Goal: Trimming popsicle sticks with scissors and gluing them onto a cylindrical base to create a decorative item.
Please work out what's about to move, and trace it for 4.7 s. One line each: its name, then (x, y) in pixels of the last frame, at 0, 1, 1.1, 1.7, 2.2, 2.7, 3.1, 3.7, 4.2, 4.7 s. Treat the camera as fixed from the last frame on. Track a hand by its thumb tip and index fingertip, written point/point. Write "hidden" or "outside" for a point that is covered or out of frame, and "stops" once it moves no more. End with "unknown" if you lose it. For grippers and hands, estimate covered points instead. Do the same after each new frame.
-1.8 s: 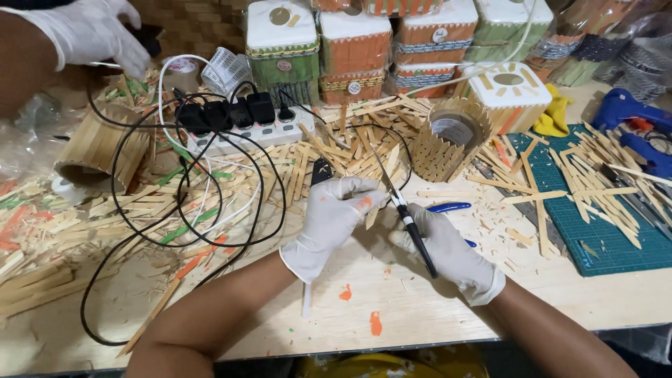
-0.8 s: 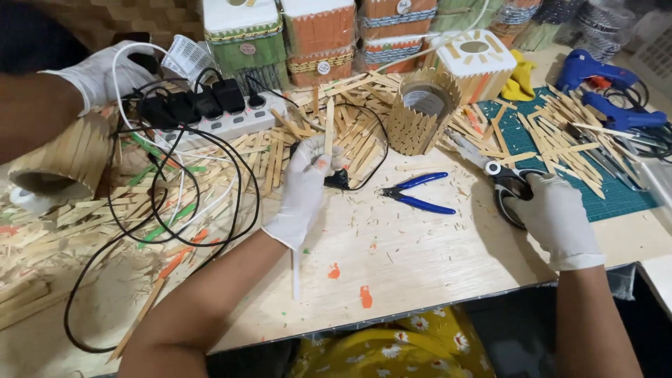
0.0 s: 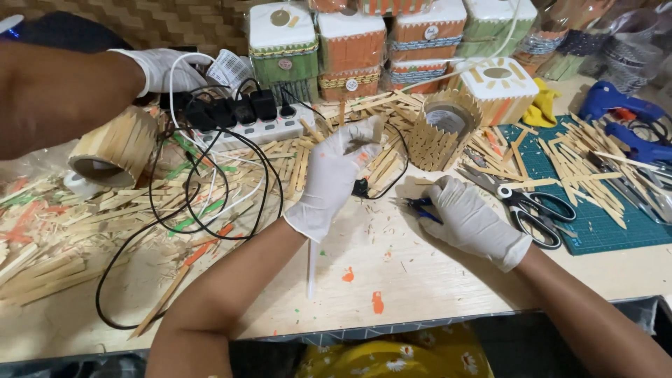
blue-handled cutters: (422, 207) (432, 155) (430, 157) (424, 164) (425, 164) (425, 168) (423, 170) (441, 145) (453, 148) (426, 157)
trimmed popsicle stick: (376, 134) (403, 121) (401, 124) (409, 124) (408, 125) (413, 127) (410, 129) (423, 127) (434, 145) (407, 143)
left hand: (382, 144)/(374, 130) (409, 160)/(396, 147) (412, 159)/(400, 147) (413, 164)/(401, 151) (413, 165)/(404, 153) (418, 166)/(407, 153) (412, 167)/(406, 159) (414, 172)/(408, 164) (421, 167)/(412, 154) (406, 160)/(402, 151)
right hand: (426, 224)/(428, 196) (431, 165)/(415, 167) (430, 168)/(415, 173) (428, 174)/(422, 180) (429, 170)/(418, 182) (427, 175)/(413, 191) (419, 179)/(409, 187) (447, 156)/(418, 137) (406, 170)/(416, 168) (432, 165)/(412, 171)

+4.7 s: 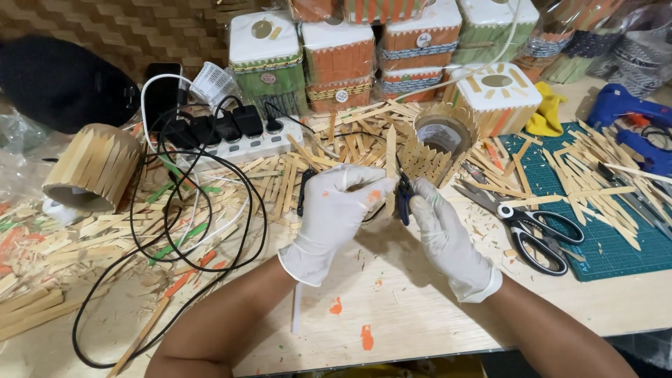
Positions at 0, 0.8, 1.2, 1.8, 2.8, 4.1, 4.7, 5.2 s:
blue-handled cutters: (403, 197) (404, 199) (404, 199) (421, 198) (452, 172) (402, 198) (404, 204) (406, 209)
trimmed popsicle stick: (391, 168) (394, 172) (396, 175) (391, 190) (408, 147) (390, 150) (393, 155) (397, 158)
left hand: (390, 187)/(386, 177) (393, 192)/(387, 179) (394, 195)/(389, 182) (391, 205)/(390, 198) (397, 190)/(394, 183) (393, 194)/(388, 187) (392, 198)/(392, 193) (394, 195)/(395, 189)
right hand: (418, 192)/(398, 196) (417, 197)/(402, 206) (413, 197)/(401, 209) (413, 199)/(410, 194) (422, 175)/(423, 173) (415, 205)/(403, 211) (410, 203)/(402, 213) (409, 202)/(406, 227)

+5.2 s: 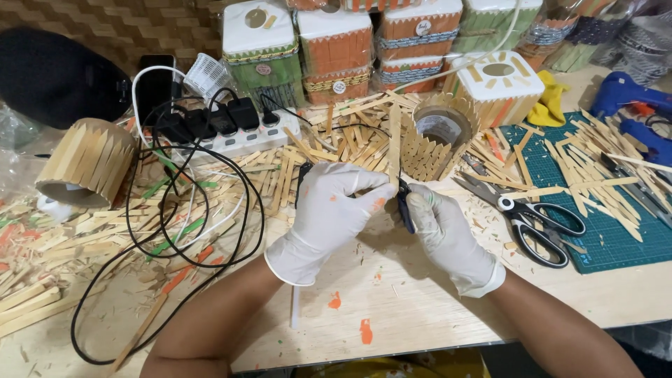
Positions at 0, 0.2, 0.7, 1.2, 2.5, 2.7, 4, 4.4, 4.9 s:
blue-handled cutters: (404, 203) (401, 202) (405, 201) (403, 202) (442, 187) (443, 189) (401, 185) (405, 184) (403, 196)
trimmed popsicle stick: (395, 150) (393, 148) (392, 151) (394, 154) (414, 171) (414, 175) (388, 165) (387, 166) (392, 170)
left hand: (392, 189)/(393, 183) (390, 190)/(392, 183) (391, 191)/(393, 187) (389, 200)/(392, 193) (394, 215)/(396, 213) (386, 218)/(388, 215) (383, 187)/(384, 177) (383, 185)/(383, 174) (393, 192)/(389, 186)
right hand: (408, 195)/(405, 221) (404, 187)/(392, 210) (407, 198)/(398, 216) (413, 202)/(402, 219) (405, 195)/(419, 192) (408, 190)/(419, 184) (406, 193)/(398, 198) (411, 190)/(399, 192) (422, 197)/(403, 196)

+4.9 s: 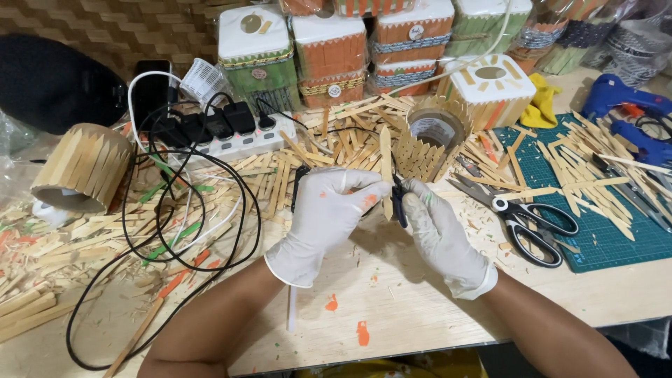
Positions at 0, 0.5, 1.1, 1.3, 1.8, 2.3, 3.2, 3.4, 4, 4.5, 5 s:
blue-handled cutters: (398, 198) (397, 199) (398, 197) (401, 195) (422, 185) (434, 184) (401, 191) (396, 193) (397, 199) (399, 196) (423, 201)
trimmed popsicle stick: (386, 172) (388, 175) (388, 180) (388, 184) (398, 204) (399, 202) (379, 195) (381, 194) (381, 195) (383, 197) (386, 234)
left hand: (387, 194)/(383, 189) (387, 195)/(386, 184) (385, 196)/(386, 189) (383, 199)/(386, 194) (398, 223)/(400, 213) (389, 214)/(386, 194) (380, 195)/(377, 180) (382, 196)/(377, 183) (387, 198)/(382, 184) (385, 200)/(382, 191) (400, 232)/(399, 223)
right hand: (416, 199)/(398, 198) (408, 198)/(392, 194) (402, 199)/(392, 209) (404, 199)/(396, 213) (438, 182)/(416, 196) (406, 195)/(411, 195) (401, 200)/(393, 202) (395, 201)/(386, 202) (400, 201)/(384, 201) (402, 204)/(395, 211) (419, 205)/(406, 198)

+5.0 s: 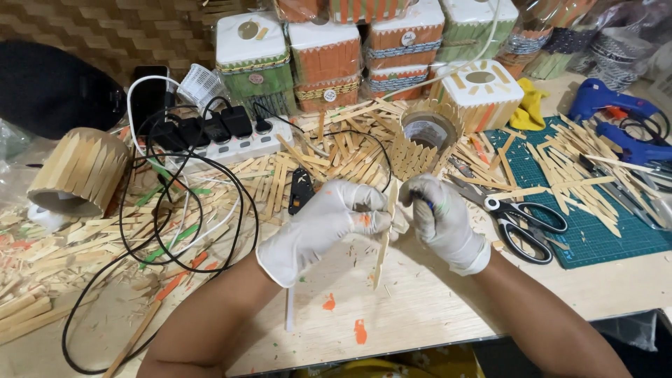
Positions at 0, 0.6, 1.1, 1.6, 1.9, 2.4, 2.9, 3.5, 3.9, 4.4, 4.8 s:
blue-handled cutters: (421, 200) (396, 228) (419, 254) stops
trimmed popsicle stick: (386, 231) (359, 179) (385, 257) (437, 290) (411, 306) (422, 270) (405, 281) (363, 210) (292, 173) (271, 158) (249, 161)
black hot glue gun: (300, 190) (300, 190) (300, 190) (300, 190) (300, 190) (300, 190) (300, 190) (300, 190) (300, 190) (293, 192) (306, 151)
left hand: (400, 228)/(399, 220) (354, 170)/(353, 160) (378, 254)/(377, 239) (398, 346)/(393, 315) (421, 325)/(413, 320) (429, 278)/(420, 265) (404, 287)/(400, 294) (328, 203)/(334, 198) (268, 183)/(261, 173) (243, 186)/(239, 169) (229, 186)/(221, 173)
right hand: (418, 203)/(404, 197) (379, 247)/(384, 223) (396, 297)/(398, 279) (440, 327)/(443, 325) (424, 341)/(428, 342) (440, 300)/(443, 296) (435, 307)/(438, 305) (400, 236)/(405, 230) (328, 185)/(334, 159) (325, 214)/(318, 183) (348, 155)/(341, 162)

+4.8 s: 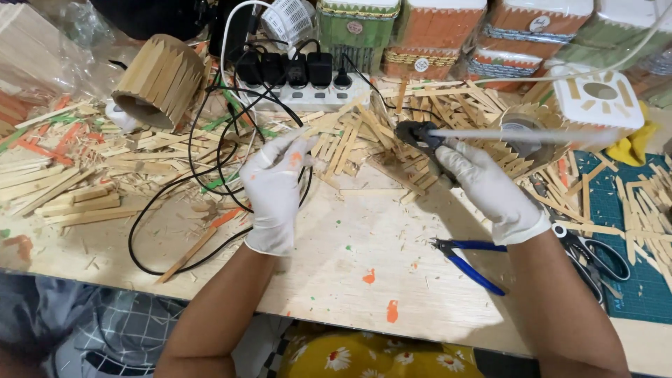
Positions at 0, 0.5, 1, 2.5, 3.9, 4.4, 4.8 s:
trimmed popsicle stick: (334, 120) (353, 127) (371, 142) (358, 127) (368, 140) (363, 148) (364, 148)
black hot glue gun: (422, 138) (462, 120) (455, 132) (477, 120) (425, 153) (421, 154) (420, 154)
left hand: (307, 139)/(304, 124) (322, 158)/(324, 148) (340, 159)/(343, 155) (329, 150)/(329, 144) (347, 160)/(343, 153) stops
right hand: (438, 142)/(423, 145) (477, 131)/(470, 146) (477, 138)/(459, 156) (512, 131)/(445, 148) (433, 169)/(424, 189) stops

